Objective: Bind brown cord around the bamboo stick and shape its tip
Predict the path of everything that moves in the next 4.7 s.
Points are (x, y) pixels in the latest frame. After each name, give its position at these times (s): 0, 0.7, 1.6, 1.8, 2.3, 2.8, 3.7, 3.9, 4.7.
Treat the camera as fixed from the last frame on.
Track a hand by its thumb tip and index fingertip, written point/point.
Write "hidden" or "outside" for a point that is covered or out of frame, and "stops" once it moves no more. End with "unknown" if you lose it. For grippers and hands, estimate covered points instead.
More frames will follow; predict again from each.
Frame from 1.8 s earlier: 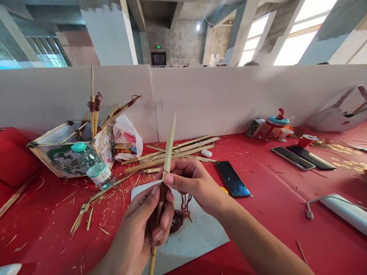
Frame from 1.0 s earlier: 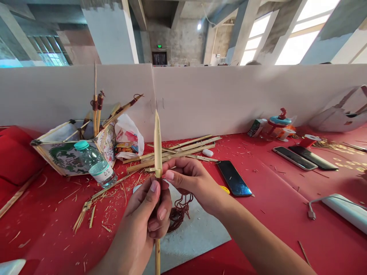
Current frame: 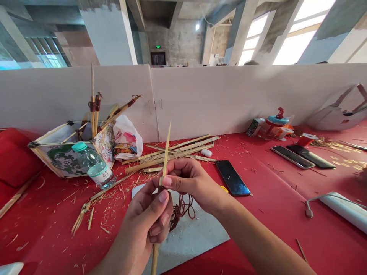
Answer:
left hand: (169, 185)/(168, 192) (166, 185)/(167, 195) (169, 188)/(166, 191) (165, 183)/(166, 195) (166, 185)/(169, 194) (163, 185)/(169, 198) (161, 185)/(165, 197) (162, 184)/(163, 201) (167, 186)/(167, 194)
right hand: (160, 184)/(164, 182) (161, 179)/(157, 180) (159, 183)/(166, 181) (161, 177)/(158, 180) (162, 176)/(158, 181) (161, 177)/(154, 180) (161, 179)/(159, 186) (159, 185)/(159, 184) (159, 181)/(160, 183)

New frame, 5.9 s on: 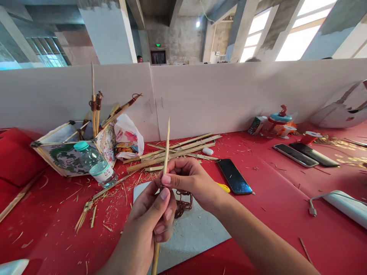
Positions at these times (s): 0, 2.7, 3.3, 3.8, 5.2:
pointed bamboo stick: (162, 196) outside (140, 250) (148, 244) (150, 242)
brown cord: (183, 203) (39, 158) (170, 235) (173, 235) (172, 229)
left hand: (172, 185)/(170, 191) outside (152, 191)/(153, 196) (159, 193)/(158, 202) (161, 194)/(161, 200)
right hand: (158, 182)/(165, 181) (214, 160)/(207, 159) (155, 197)/(159, 202) (164, 200)/(169, 207) (165, 193)/(167, 202)

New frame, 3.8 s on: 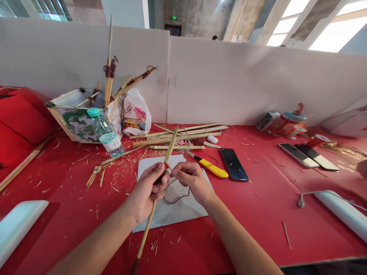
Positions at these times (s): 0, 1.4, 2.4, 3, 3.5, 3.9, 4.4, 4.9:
brown cord: (177, 199) (176, 195) (177, 192) (177, 190) (179, 187) stops

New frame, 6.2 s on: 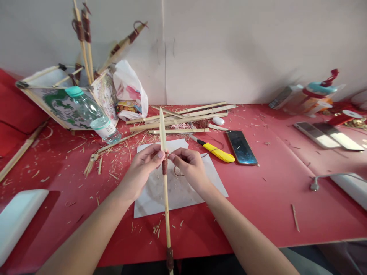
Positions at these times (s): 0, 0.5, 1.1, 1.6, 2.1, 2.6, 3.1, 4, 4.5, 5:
pointed bamboo stick: (166, 196) (166, 196) (167, 191) (181, 188) (184, 187) (179, 184) (170, 184) (180, 201) (218, 184) (313, 136)
brown cord: (178, 173) (175, 171) (157, 170) (161, 164) (164, 165) (167, 171) (173, 168) (170, 162) (170, 161) (157, 179)
left hand: (165, 152)/(167, 151) (165, 150)/(167, 150) (163, 151)/(165, 148) (157, 149)/(159, 147) (166, 157)/(166, 157) (163, 151)/(163, 153) (160, 148)/(163, 152) (164, 154)/(163, 151) (149, 203)/(156, 191) (79, 254)/(89, 232)
right hand: (168, 153)/(170, 161) (165, 157)/(165, 163) (160, 166)/(163, 167) (163, 163)/(172, 163) (162, 168)/(181, 164) (166, 161)/(177, 159) (172, 153)/(169, 152) (162, 166)/(173, 156) (195, 149)/(194, 144) (284, 95)/(272, 92)

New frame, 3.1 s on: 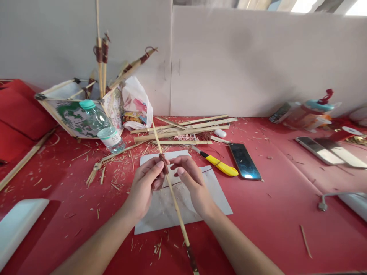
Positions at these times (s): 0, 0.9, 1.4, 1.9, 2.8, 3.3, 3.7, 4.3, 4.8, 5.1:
pointed bamboo stick: (174, 199) (184, 218) (223, 201) (314, 157) (260, 172) (205, 142) (179, 152) (170, 153) (167, 155) (165, 155)
brown cord: (175, 180) (173, 174) (174, 174) (160, 192) (169, 196) (163, 195) (168, 194) (167, 197) stops
yellow utility knife: (218, 163) (218, 163) (218, 163) (218, 163) (218, 163) (218, 163) (218, 163) (210, 158) (220, 167) (228, 171)
left hand: (165, 161)/(167, 165) (168, 168)/(167, 164) (154, 220)/(162, 208) outside/(90, 250) (201, 183)/(197, 176) (184, 169)/(183, 172) (180, 166)/(180, 169) (175, 168)/(170, 171) (174, 169)/(168, 172) (173, 171)/(168, 173)
right hand: (177, 167)/(173, 165) (166, 179)/(176, 169) (200, 164)/(198, 158) (283, 118)/(271, 113) (209, 173)/(199, 173) (194, 186)/(191, 176) (201, 185)/(198, 195) (210, 159)/(215, 160) (216, 160)/(215, 158) (220, 159)/(222, 153)

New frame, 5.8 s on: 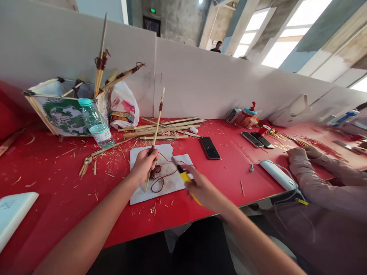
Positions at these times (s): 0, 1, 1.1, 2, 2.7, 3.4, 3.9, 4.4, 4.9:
pointed bamboo stick: (155, 139) (158, 143) (158, 145) (160, 143) (159, 147) (161, 146) (149, 138) (140, 134) (140, 131)
brown cord: (157, 176) (157, 176) (157, 176) (172, 167) (168, 169) (174, 166) (163, 179) (158, 179) (171, 98)
yellow utility knife: (185, 177) (169, 174) (169, 174) (164, 183) (158, 183) (159, 184) (157, 176) (149, 176) (149, 177)
left hand: (163, 149)/(157, 154) (166, 153)/(163, 159) (166, 155)/(164, 160) (167, 154)/(164, 160) (170, 155)/(165, 163) (171, 155)/(165, 163) (162, 146)/(155, 155) (154, 143)/(151, 154) (153, 142)/(152, 151)
right hand: (187, 183)/(181, 166) (167, 188)/(168, 160) (167, 188)/(168, 159) (172, 156)/(169, 160) (168, 160)/(168, 168) (178, 158)/(175, 165) (172, 173)/(167, 174) (164, 169)/(161, 170) (179, 104)/(179, 100)

